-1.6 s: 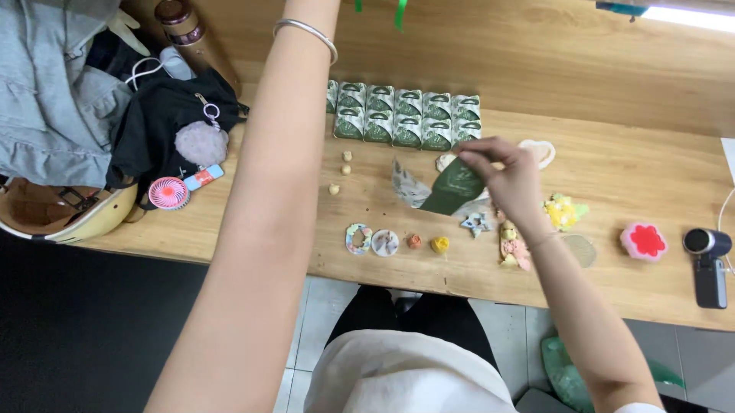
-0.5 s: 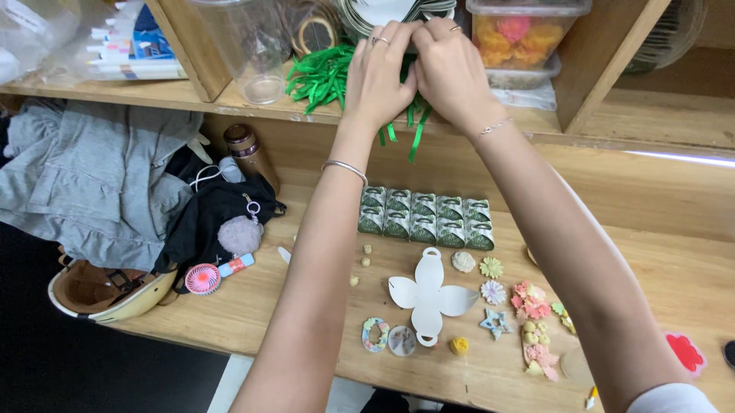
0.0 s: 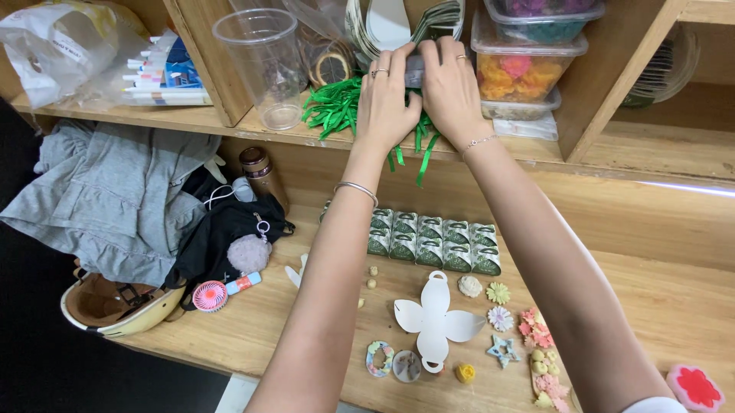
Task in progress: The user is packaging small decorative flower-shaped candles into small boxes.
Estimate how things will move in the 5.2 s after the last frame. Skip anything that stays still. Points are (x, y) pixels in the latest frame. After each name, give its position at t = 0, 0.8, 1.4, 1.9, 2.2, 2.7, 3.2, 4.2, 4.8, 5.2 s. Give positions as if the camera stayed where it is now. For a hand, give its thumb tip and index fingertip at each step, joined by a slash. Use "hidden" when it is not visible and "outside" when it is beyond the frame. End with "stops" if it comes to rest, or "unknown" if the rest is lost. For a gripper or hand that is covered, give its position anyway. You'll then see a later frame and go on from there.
small printed translucent bag: hidden (501, 105) (480, 359) outside outside outside outside (423, 396) (421, 355) (457, 334)
blue star-shaped candle: (503, 350) (503, 350) (503, 350) (503, 350) (503, 350) (503, 350) (503, 350) (504, 357) (524, 336) (496, 335)
left hand: (411, 93)/(411, 41) (432, 92)/(409, 29) (477, 371)/(475, 342) outside/(452, 407) (454, 409)/(443, 357) (440, 378)/(449, 382) (462, 403)/(467, 387) outside/(418, 359) (439, 380)/(409, 314) (479, 371)/(444, 284)
right hand: (422, 83)/(421, 50) (555, 115)/(549, 113) (511, 386)/(513, 369) (460, 402)/(454, 383) (473, 398)/(468, 388) outside/(455, 384) outside (493, 372)/(522, 359) (521, 354)/(538, 339) (505, 358)/(506, 321)

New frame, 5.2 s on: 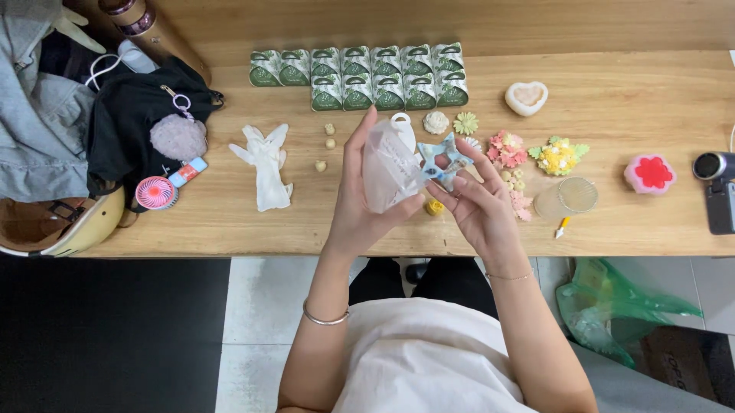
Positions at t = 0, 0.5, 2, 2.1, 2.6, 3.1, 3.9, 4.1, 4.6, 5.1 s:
small printed translucent bag: (392, 168) (387, 180) (333, 148) (337, 149) (339, 155) (337, 153) (342, 153) (344, 155) (347, 149) (399, 150)
blue star-shaped candle: (443, 161) (445, 161) (456, 121) (454, 126) (453, 126) (449, 117) (455, 123) (471, 128) (444, 132) (440, 125)
left hand: (419, 202)/(371, 112) (414, 208)/(371, 132) (354, 153)/(309, 89) (355, 155)/(311, 90) (353, 159)/(317, 93) (365, 155)/(323, 93) (372, 162)/(327, 99) (374, 163)/(329, 101) (378, 160)/(331, 98) (415, 181)/(382, 94)
right hand: (456, 184)/(458, 144) (479, 176)/(475, 141) (480, 126)/(467, 82) (489, 137)/(463, 82) (497, 125)/(449, 105) (477, 122)/(419, 118) (489, 134)/(454, 112) (505, 136)/(448, 108) (434, 165)/(452, 100) (424, 147)/(442, 106)

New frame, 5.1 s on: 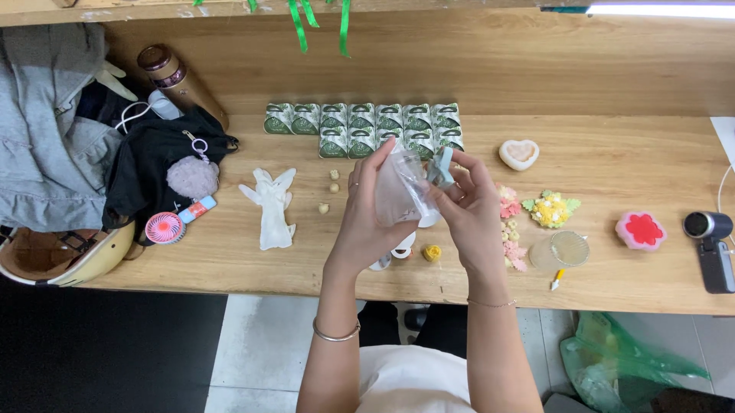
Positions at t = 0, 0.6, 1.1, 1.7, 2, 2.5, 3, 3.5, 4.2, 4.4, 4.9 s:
small printed translucent bag: (403, 189) (414, 193) (409, 193) (406, 189) (410, 186) (409, 174) (402, 181) (408, 187) (421, 211) (424, 223) (421, 199)
blue star-shaped candle: (441, 169) (437, 171) (433, 180) (438, 172) (435, 176) (398, 175) (389, 182) (393, 187) (412, 224) (415, 233) (416, 210)
left hand: (418, 219)/(389, 140) (414, 227)/(400, 146) (407, 224)/(388, 144) (413, 199)/(348, 131) (403, 184)/(395, 165) (415, 189)/(397, 157) (397, 178)/(394, 162) (398, 186)/(396, 166) (375, 184)/(403, 174) (415, 210)/(419, 202) (398, 182)/(396, 177)
right hand: (426, 188)/(442, 153) (453, 166)/(440, 148) (430, 182)/(431, 155) (447, 169)/(451, 154) (451, 166)/(461, 163) (467, 162)/(433, 160) (432, 183)/(434, 173) (435, 190)/(453, 180) (465, 177)/(482, 159) (451, 188)/(466, 168) (438, 188)/(442, 166)

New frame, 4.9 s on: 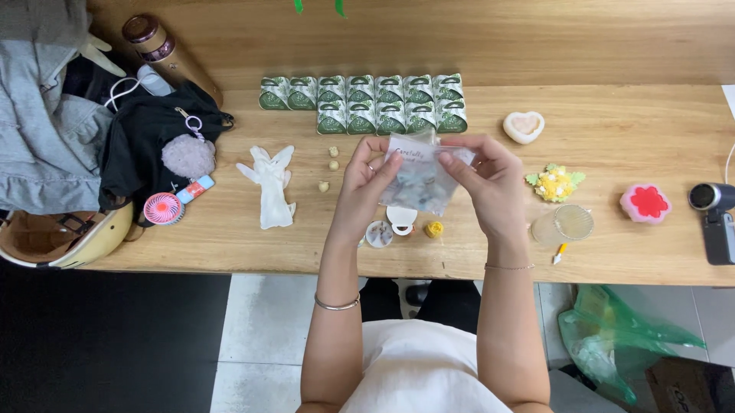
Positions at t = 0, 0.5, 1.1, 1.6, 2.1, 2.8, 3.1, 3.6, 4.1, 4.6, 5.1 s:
green and white folding gift box: (402, 217) (402, 217) (402, 217) (402, 217) (402, 217) (402, 217) (402, 217) (404, 187) (395, 155) (406, 156) (419, 174)
small printed translucent bag: (423, 174) (437, 168) (424, 158) (428, 154) (436, 161) (416, 157) (420, 162) (488, 161) (494, 171) (436, 169) (431, 170)
blue star-shaped candle: (418, 186) (437, 177) (424, 167) (428, 161) (436, 161) (416, 160) (420, 164) (488, 163) (494, 172) (434, 172) (431, 170)
left hand: (398, 157)/(397, 152) (413, 171)/(366, 114) (425, 181)/(420, 144) (428, 171)/(416, 131) (446, 174)/(437, 149) (409, 149)/(411, 147) (414, 149)/(425, 158) (384, 205)/(358, 206) (384, 158)/(379, 166) (391, 161)/(396, 154) (423, 184)/(418, 162)
right hand: (441, 162)/(445, 139) (477, 139)/(474, 138) (450, 148)/(447, 151) (463, 140)/(457, 145) (471, 145)/(471, 136) (430, 151)/(420, 146) (431, 146)/(428, 136) (503, 145)/(507, 150) (509, 156)/(510, 159) (429, 157)/(435, 150) (416, 163)/(430, 144)

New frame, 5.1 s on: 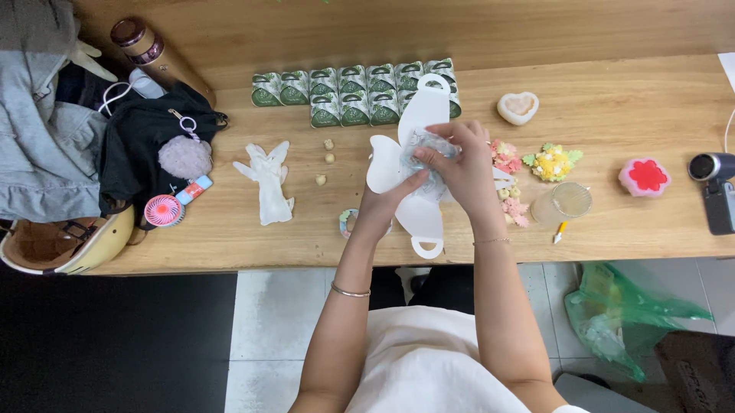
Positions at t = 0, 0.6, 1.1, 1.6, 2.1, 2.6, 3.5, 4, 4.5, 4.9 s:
small printed translucent bag: (430, 161) (417, 167) (410, 171) hidden hidden hidden hidden hidden hidden hidden
blue star-shaped candle: (430, 161) (417, 163) (411, 165) hidden hidden hidden hidden hidden hidden hidden
left hand: (422, 176)/(416, 154) (410, 174)/(409, 159) (401, 171)/(402, 157) (389, 154)/(389, 130) (392, 151)/(390, 126) (405, 158)/(408, 133) (404, 156)/(415, 138) (417, 163)/(415, 148) (408, 156)/(405, 148) (399, 159)/(405, 151)
right hand: (415, 154)/(427, 135) (433, 151)/(431, 135) (429, 250)/(427, 132) (427, 142)/(431, 130) (425, 149)/(429, 142) (425, 157)/(431, 150) (428, 171)/(428, 159) (430, 159)/(431, 151) (421, 159)/(424, 144) (407, 167)/(411, 142)

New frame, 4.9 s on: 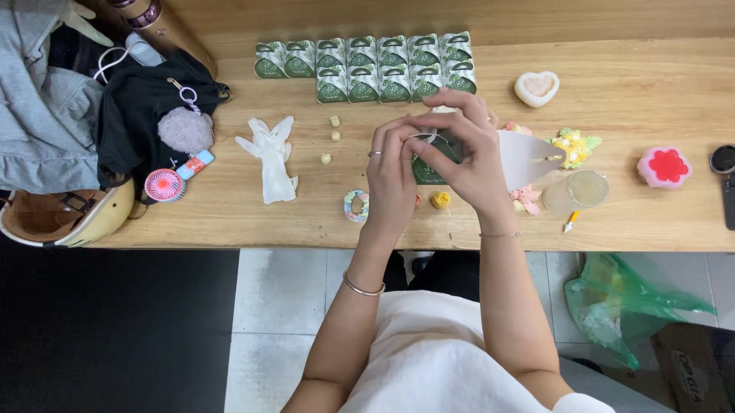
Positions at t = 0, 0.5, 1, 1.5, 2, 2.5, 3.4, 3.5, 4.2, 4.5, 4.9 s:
green and white folding gift box: (433, 161) (437, 163) (445, 168) (442, 165) (427, 142) (390, 132) (399, 124) stops
small printed translucent bag: hidden (454, 144) hidden hidden hidden (400, 101) hidden hidden hidden hidden hidden
left hand: (408, 138)/(415, 130) (409, 140)/(416, 141) (444, 163)/(427, 164) (435, 150)/(420, 162) (403, 133)/(379, 105) (337, 124)/(356, 97) (391, 139)/(368, 104) (398, 144)/(371, 106) (401, 144)/(369, 102) (410, 143)/(375, 103) (410, 140)/(376, 100)
right hand: (417, 148)/(422, 120) (427, 152)/(428, 136) (447, 170)/(444, 154) (439, 170)/(440, 152) (416, 171)/(433, 118) (471, 114)/(519, 62) (422, 153)/(432, 100) (424, 148)/(439, 95) (439, 148)/(432, 109) (430, 139)/(439, 104) (430, 144)/(435, 129)

